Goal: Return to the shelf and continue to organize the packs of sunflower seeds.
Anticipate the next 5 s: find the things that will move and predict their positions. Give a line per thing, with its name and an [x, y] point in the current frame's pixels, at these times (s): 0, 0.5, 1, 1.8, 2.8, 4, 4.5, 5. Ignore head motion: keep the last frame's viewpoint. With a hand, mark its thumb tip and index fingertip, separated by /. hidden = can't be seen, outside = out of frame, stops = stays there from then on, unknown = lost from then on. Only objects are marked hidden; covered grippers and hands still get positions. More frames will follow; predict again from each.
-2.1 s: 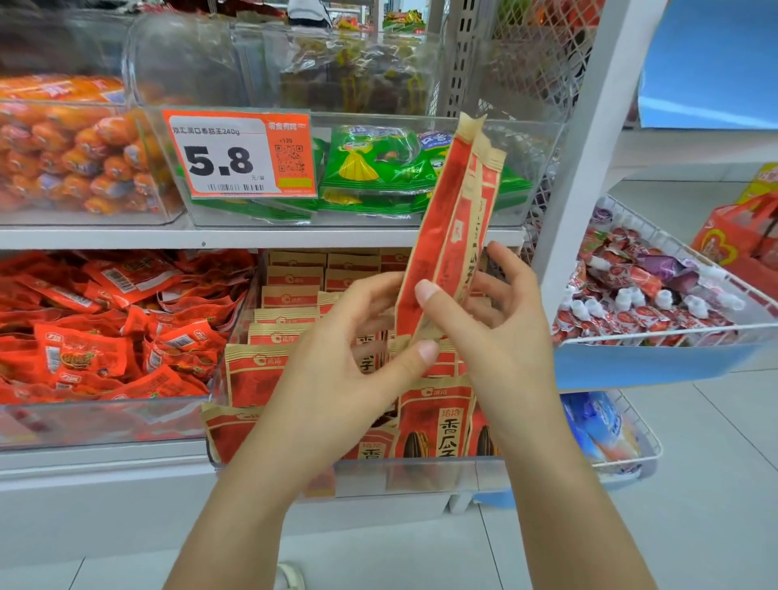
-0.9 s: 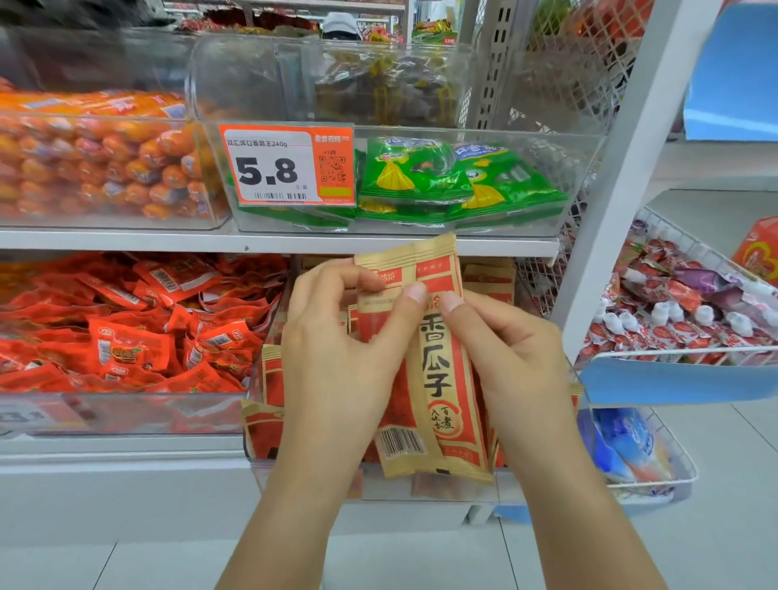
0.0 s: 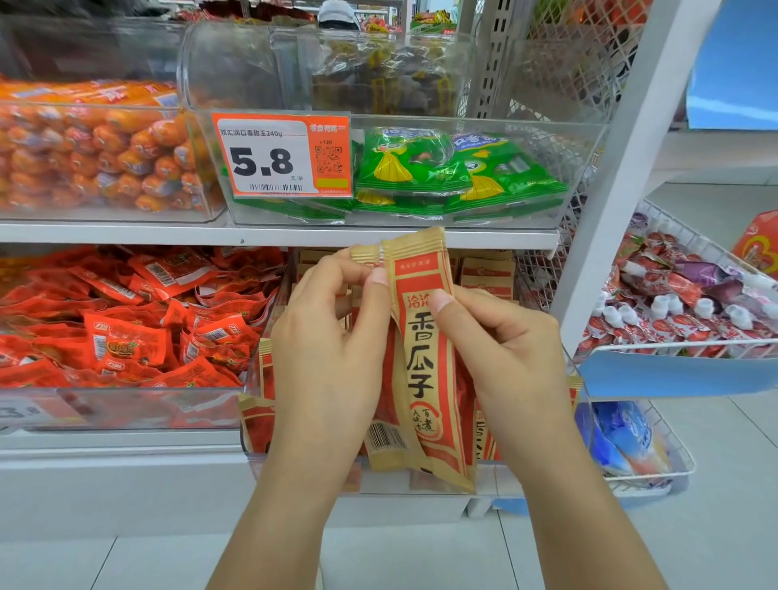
red and tan sunflower seed pack: [416, 356] [499, 286] [521, 256] [530, 276] [477, 255] [350, 369] [366, 380] [366, 380]
red and tan sunflower seed pack: hidden hidden hidden hidden [381, 418] [381, 418] [371, 408] [377, 369]
left hand: [383, 269]/[391, 284] [427, 311]/[439, 292] [467, 330]/[443, 310] [422, 313]/[430, 323] [423, 306]/[406, 265] [360, 342]/[341, 319] [358, 337]/[347, 316] [354, 303]/[356, 282]
right hand: [429, 292]/[402, 295] [516, 254]/[490, 277] [493, 273]/[480, 269] [478, 278]/[466, 275] [464, 287]/[466, 263] [402, 324]/[396, 311] [382, 390]/[375, 379] [394, 315]/[392, 313]

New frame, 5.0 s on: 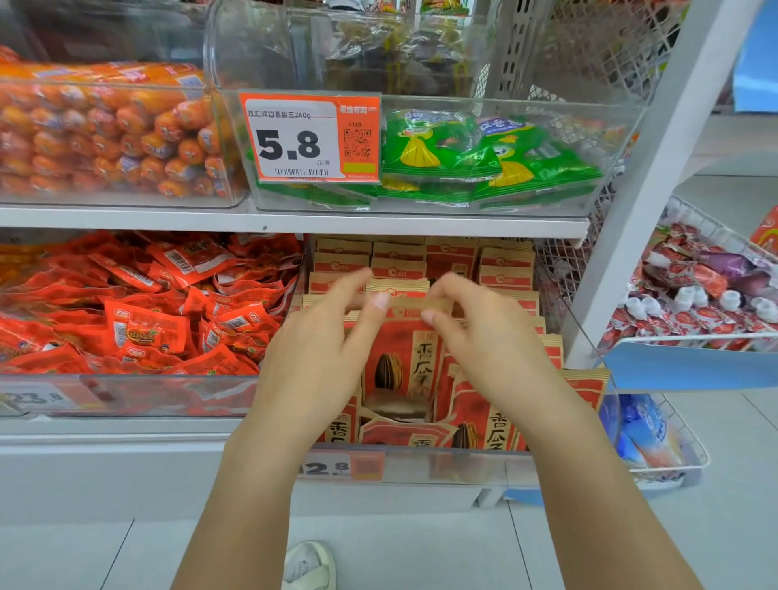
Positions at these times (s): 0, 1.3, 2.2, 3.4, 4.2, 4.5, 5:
red and tan sunflower seed pack: [401, 359] [479, 282] [461, 297] [500, 309] [551, 252] [533, 260] [514, 246]
left hand: [383, 291]/[382, 270] [441, 293]/[456, 283] [492, 332]/[437, 296] [507, 349]/[488, 305] [482, 312]/[483, 330] [458, 308]/[469, 330] [426, 296]/[454, 321]
right hand: [421, 304]/[418, 302] [543, 258]/[511, 258] [508, 282]/[483, 277] [552, 242]/[509, 251] [507, 273]/[535, 219] [501, 288]/[522, 224] [543, 274]/[516, 253]

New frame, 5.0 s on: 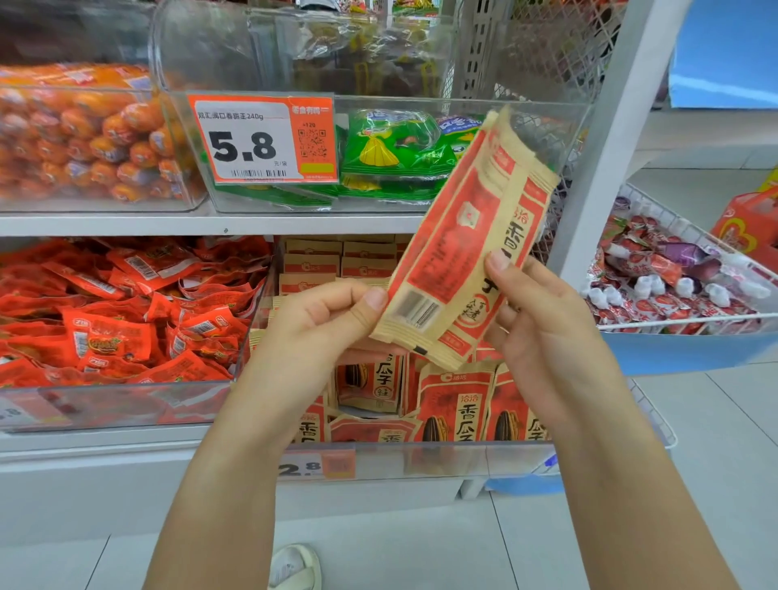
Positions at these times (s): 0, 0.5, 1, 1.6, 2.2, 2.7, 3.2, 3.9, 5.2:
red and tan sunflower seed pack: [468, 241] [480, 261] [495, 267] [494, 278] [453, 257] [392, 276] [445, 274] [470, 287] [527, 232]
left hand: [380, 293]/[409, 316] [392, 287]/[392, 266] [412, 302]/[401, 304] [396, 310]/[410, 322] [430, 257]/[414, 236] [383, 234]/[391, 235] [450, 311]/[430, 235] [432, 320]/[460, 275] [434, 314]/[425, 320]
right hand: [493, 267]/[470, 248] [472, 266]/[471, 248] [475, 260]/[469, 252] [507, 238]/[482, 260] [461, 245]/[419, 260] [428, 251]/[392, 278] [491, 234]/[451, 272] [497, 233]/[476, 228] [480, 247]/[509, 205]

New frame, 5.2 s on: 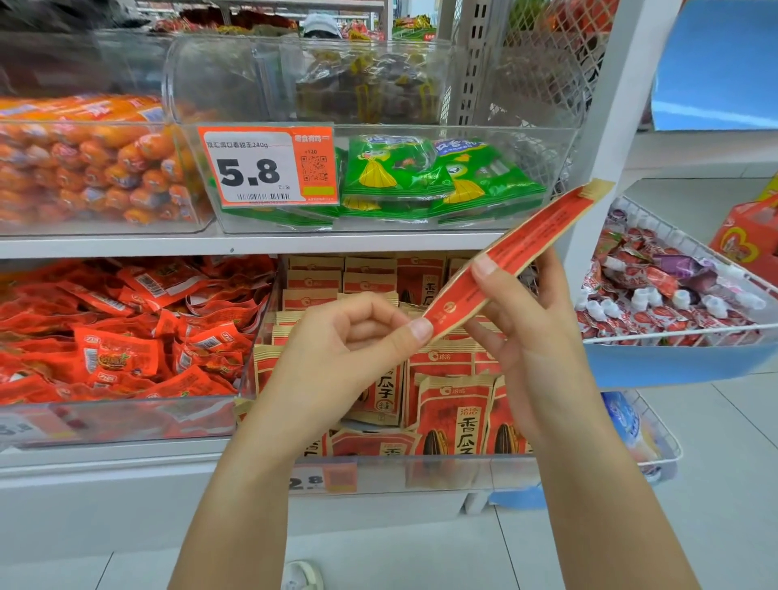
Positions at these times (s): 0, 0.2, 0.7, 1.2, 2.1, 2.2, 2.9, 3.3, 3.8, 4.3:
red and tan sunflower seed pack: [508, 259] [502, 264] [477, 266] [443, 269] [350, 350] [349, 353] [354, 385] [345, 404] stops
red and tan sunflower seed pack: [371, 444] [371, 444] [371, 444] [371, 444] [371, 444] [371, 444] [371, 444] [370, 443] [397, 325] [435, 312]
left hand: [429, 331]/[422, 336] [419, 321]/[421, 335] [399, 316]/[398, 339] [356, 293]/[381, 318] [353, 342]/[337, 313] [351, 339]/[339, 309] [364, 337]/[357, 321] [335, 336]/[335, 322] [324, 289]/[365, 299] [392, 323]/[400, 311]
right hand: [473, 267]/[502, 224] [472, 268]/[500, 227] [467, 268]/[501, 220] [469, 288]/[472, 254] [381, 336]/[387, 325] [380, 340]/[386, 327] [387, 335]/[387, 312] [373, 436]/[369, 410] [431, 300]/[428, 303] [476, 273]/[456, 268]

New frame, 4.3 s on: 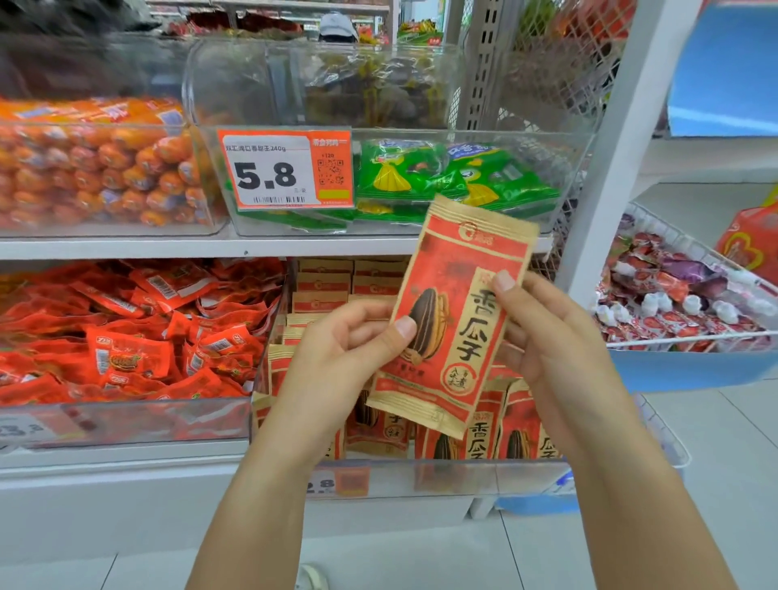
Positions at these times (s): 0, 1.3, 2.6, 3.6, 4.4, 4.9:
red and tan sunflower seed pack: [452, 316] [417, 348] [383, 313] [497, 252] [466, 248] [440, 375]
left hand: [410, 327]/[416, 315] [448, 354]/[404, 337] [357, 266]/[374, 280] [434, 324]/[454, 331] [431, 326]/[437, 284] [429, 333]/[413, 298]
right hand: [495, 278]/[473, 273] [446, 288]/[428, 311] [380, 362]/[392, 327] [471, 290]/[470, 258] [454, 283]/[474, 247] [466, 284]/[434, 330]

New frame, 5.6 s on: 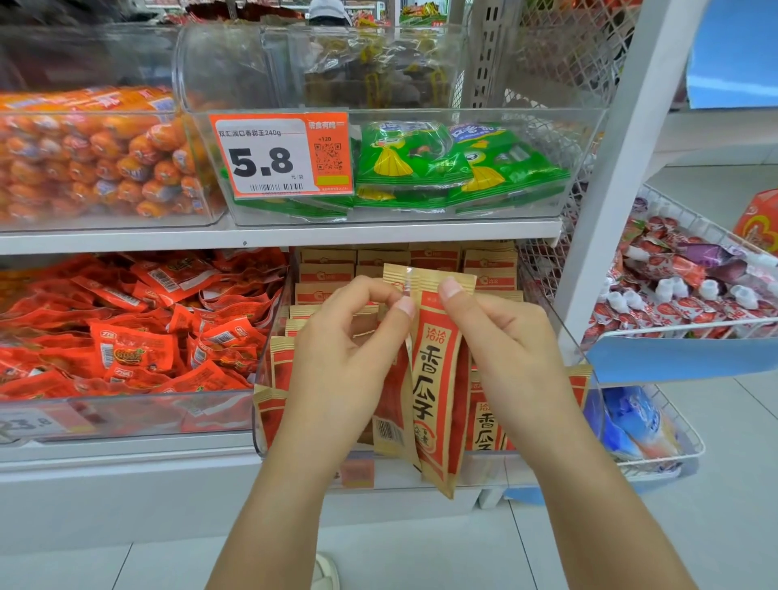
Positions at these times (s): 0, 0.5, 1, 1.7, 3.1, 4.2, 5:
red and tan sunflower seed pack: [423, 371] [505, 315] [481, 267] [480, 268] [470, 302] [386, 335] [389, 397]
left hand: [412, 300]/[418, 315] [432, 341]/[446, 314] [445, 322]/[420, 297] [400, 315]/[407, 329] [454, 330]/[449, 350] [384, 270]/[402, 292] [386, 357]/[375, 353]
right hand: [444, 274]/[431, 341] [587, 239]/[559, 278] [475, 268]/[459, 274] [461, 273]/[449, 282] [470, 278]/[459, 224] [354, 369]/[420, 243] [393, 373]/[402, 359]

